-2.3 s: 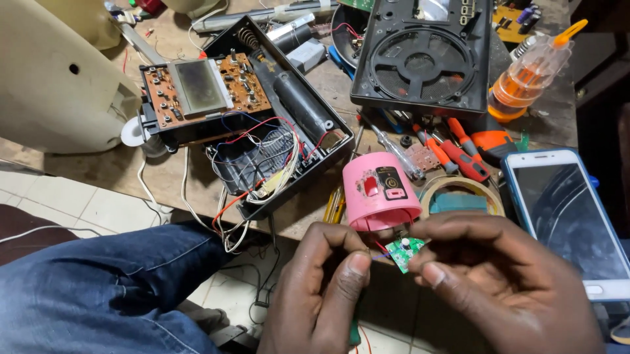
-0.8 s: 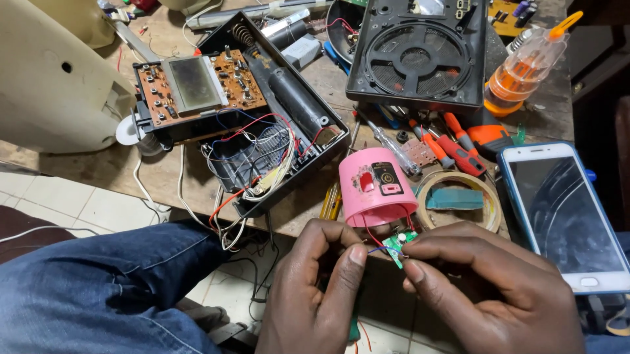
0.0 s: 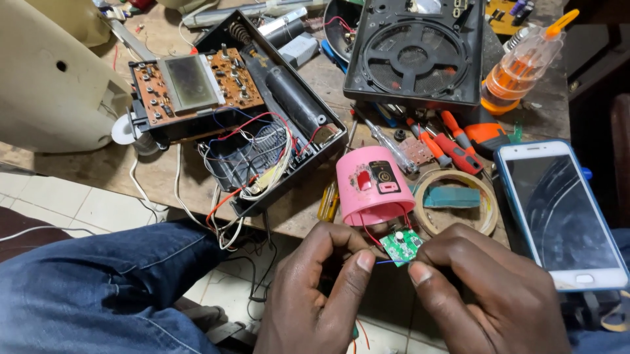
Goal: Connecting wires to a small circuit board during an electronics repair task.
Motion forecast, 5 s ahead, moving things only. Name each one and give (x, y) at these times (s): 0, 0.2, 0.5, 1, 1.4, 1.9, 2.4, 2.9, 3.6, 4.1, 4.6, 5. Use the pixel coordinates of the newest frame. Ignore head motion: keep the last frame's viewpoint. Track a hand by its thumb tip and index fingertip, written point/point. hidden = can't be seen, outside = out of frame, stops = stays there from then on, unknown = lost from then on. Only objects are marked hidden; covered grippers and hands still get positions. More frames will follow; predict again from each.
small green circuit board: (402, 247) (401, 246) (389, 251) (399, 246) (402, 246) (404, 246) (399, 246) stops
thin blue and brown wire with taped joint: (384, 262) (381, 260) (381, 257) (380, 277) (406, 272) (421, 270) (413, 267) (403, 265) (402, 266) (408, 269) (406, 285) (405, 283)
left hand: (365, 253)/(366, 260) (364, 250)/(366, 255) (359, 249)/(361, 254) (319, 241)/(327, 238) (374, 255)/(375, 252) (375, 255)/(381, 241) (375, 260)/(385, 245) (375, 261)/(384, 242) (374, 256)/(378, 245) (366, 251)/(377, 246) (366, 262)/(366, 252) (362, 257)/(376, 253)
right hand: (417, 263)/(425, 277) (416, 268)/(418, 272) (397, 283)/(385, 246) (412, 268)/(405, 259) (430, 253)/(426, 249) (433, 246)/(430, 237) (425, 243)/(423, 235) (420, 237)/(417, 231) (420, 235)/(418, 231) (423, 240)/(421, 234) (421, 243)/(417, 239) (424, 245)/(421, 239)

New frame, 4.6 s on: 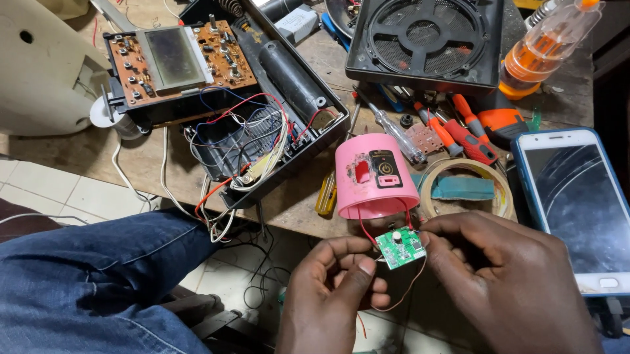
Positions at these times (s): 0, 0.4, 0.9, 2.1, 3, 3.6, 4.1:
left hand: (367, 259)/(368, 249) (364, 255)/(379, 250) (372, 249)/(378, 248) (375, 239)/(379, 259) (377, 235)/(379, 250) (373, 234)/(375, 246) (375, 232)/(375, 240)
right hand: (428, 241)/(424, 237) (433, 243)/(429, 237) (429, 247)/(425, 242) (424, 248)/(420, 246) (413, 254)/(408, 252) (408, 259)/(403, 257) (407, 260)/(401, 258)

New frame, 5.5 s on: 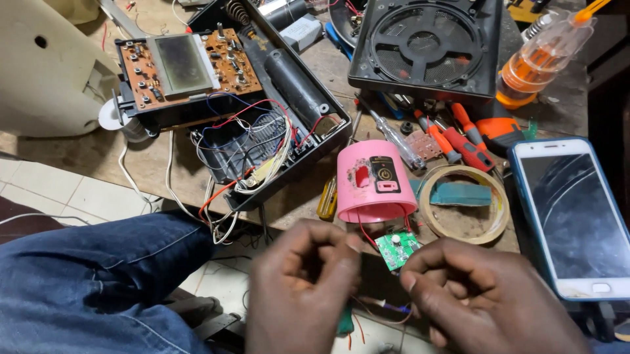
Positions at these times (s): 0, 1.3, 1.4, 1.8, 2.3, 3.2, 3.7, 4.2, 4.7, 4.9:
pink plastic blender base: (374, 182) (374, 182) (374, 182) (374, 182) (381, 198) (277, 161) (252, 175) (204, 250) (299, 234) (310, 232)
small green circuit board: (398, 250) (398, 250) (398, 250) (398, 250) (400, 255) (242, 144) (141, 196) outside (220, 243) (311, 270)
thin blue and brown wire with taped joint: (379, 304) (367, 320) (367, 320) (370, 322) (382, 319) (356, 296) (340, 282) (558, 137) (369, 107) (354, 113)
left hand: (355, 243)/(356, 250) (321, 220)/(317, 208) (321, 220)/(317, 209) (360, 231)/(351, 162) (379, 233)/(380, 157) (222, 174)/(258, 142) (141, 185)/(220, 133) (27, 278)/(138, 191) (241, 223)/(263, 210) (292, 251)/(292, 215)
right hand: (407, 284)/(406, 288) (385, 309)/(384, 315) (383, 309)/(384, 315) (383, 312)/(384, 316) (394, 290)/(391, 287) (376, 302)/(371, 302) (422, 267)/(399, 280) (609, 126)/(548, 136) (473, 132)/(483, 85) (435, 207)/(397, 178)

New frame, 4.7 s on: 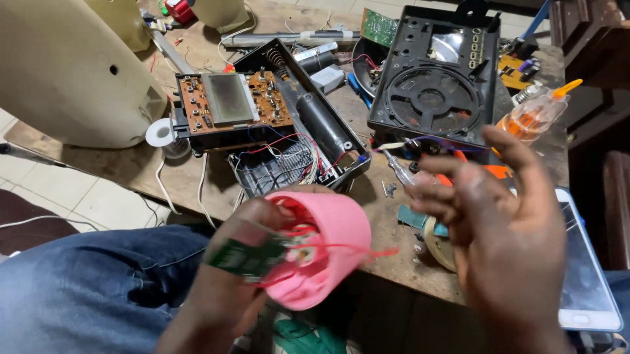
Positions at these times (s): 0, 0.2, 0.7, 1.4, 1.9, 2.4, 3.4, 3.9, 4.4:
pink plastic blender base: (317, 248) (331, 245) (359, 261) (391, 225) (369, 224) (371, 224) (396, 224) (395, 222) (390, 224)
small green circuit board: (246, 251) (327, 279) (386, 338) (365, 297) hidden hidden hidden hidden hidden
thin blue and brown wire with taped joint: (392, 147) (383, 151) (383, 151) (383, 151) (383, 151) (383, 151) (383, 151) (369, 142) (329, 132)
left hand: (280, 231)/(297, 221) (330, 253)/(326, 226) (354, 258)/(360, 225) (351, 218)/(358, 204) (362, 227)/(354, 188) (396, 250)/(357, 184) (378, 229)/(361, 180) (296, 185)/(303, 164) (257, 169)/(265, 153)
right hand: (470, 173)/(478, 137) (441, 227)/(410, 203) (396, 275)/(371, 217) (397, 285)/(443, 206) (372, 284)/(396, 251) (393, 269)/(407, 238) (427, 257)/(433, 250) (428, 254)/(432, 251) (423, 258)/(427, 252)

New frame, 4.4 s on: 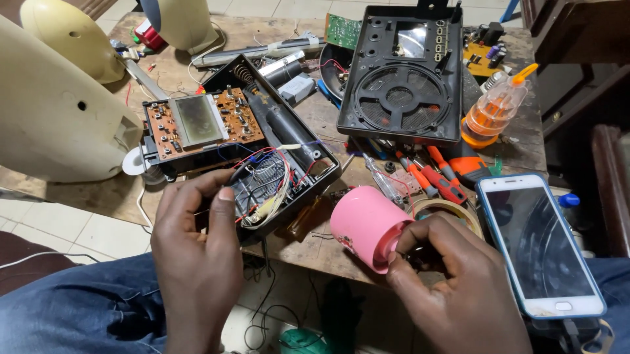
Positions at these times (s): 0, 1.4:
thin blue and brown wire with taped joint: (288, 148) (297, 209)
left hand: (223, 192)/(232, 173) (258, 222)/(263, 209)

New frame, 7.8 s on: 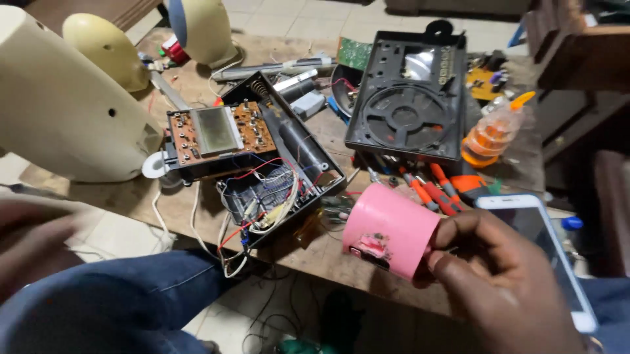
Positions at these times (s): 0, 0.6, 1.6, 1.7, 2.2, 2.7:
pink plastic blender base: (391, 234) (409, 239) (361, 216) (361, 218) (364, 212) (370, 211)
small green circuit board: (333, 212) (323, 207) (351, 212) (366, 223) (368, 233) (352, 233)
left hand: (82, 249)/(88, 226) (335, 221)/(342, 209) (337, 221)/(347, 213) (342, 230)/(357, 228) (378, 240)/(374, 221) (366, 246)/(367, 205)
right hand: (431, 258)/(435, 250) (454, 264)/(448, 237) (410, 241)/(404, 236) (400, 234)/(404, 212) (393, 223)/(387, 217) (374, 245)/(375, 217)

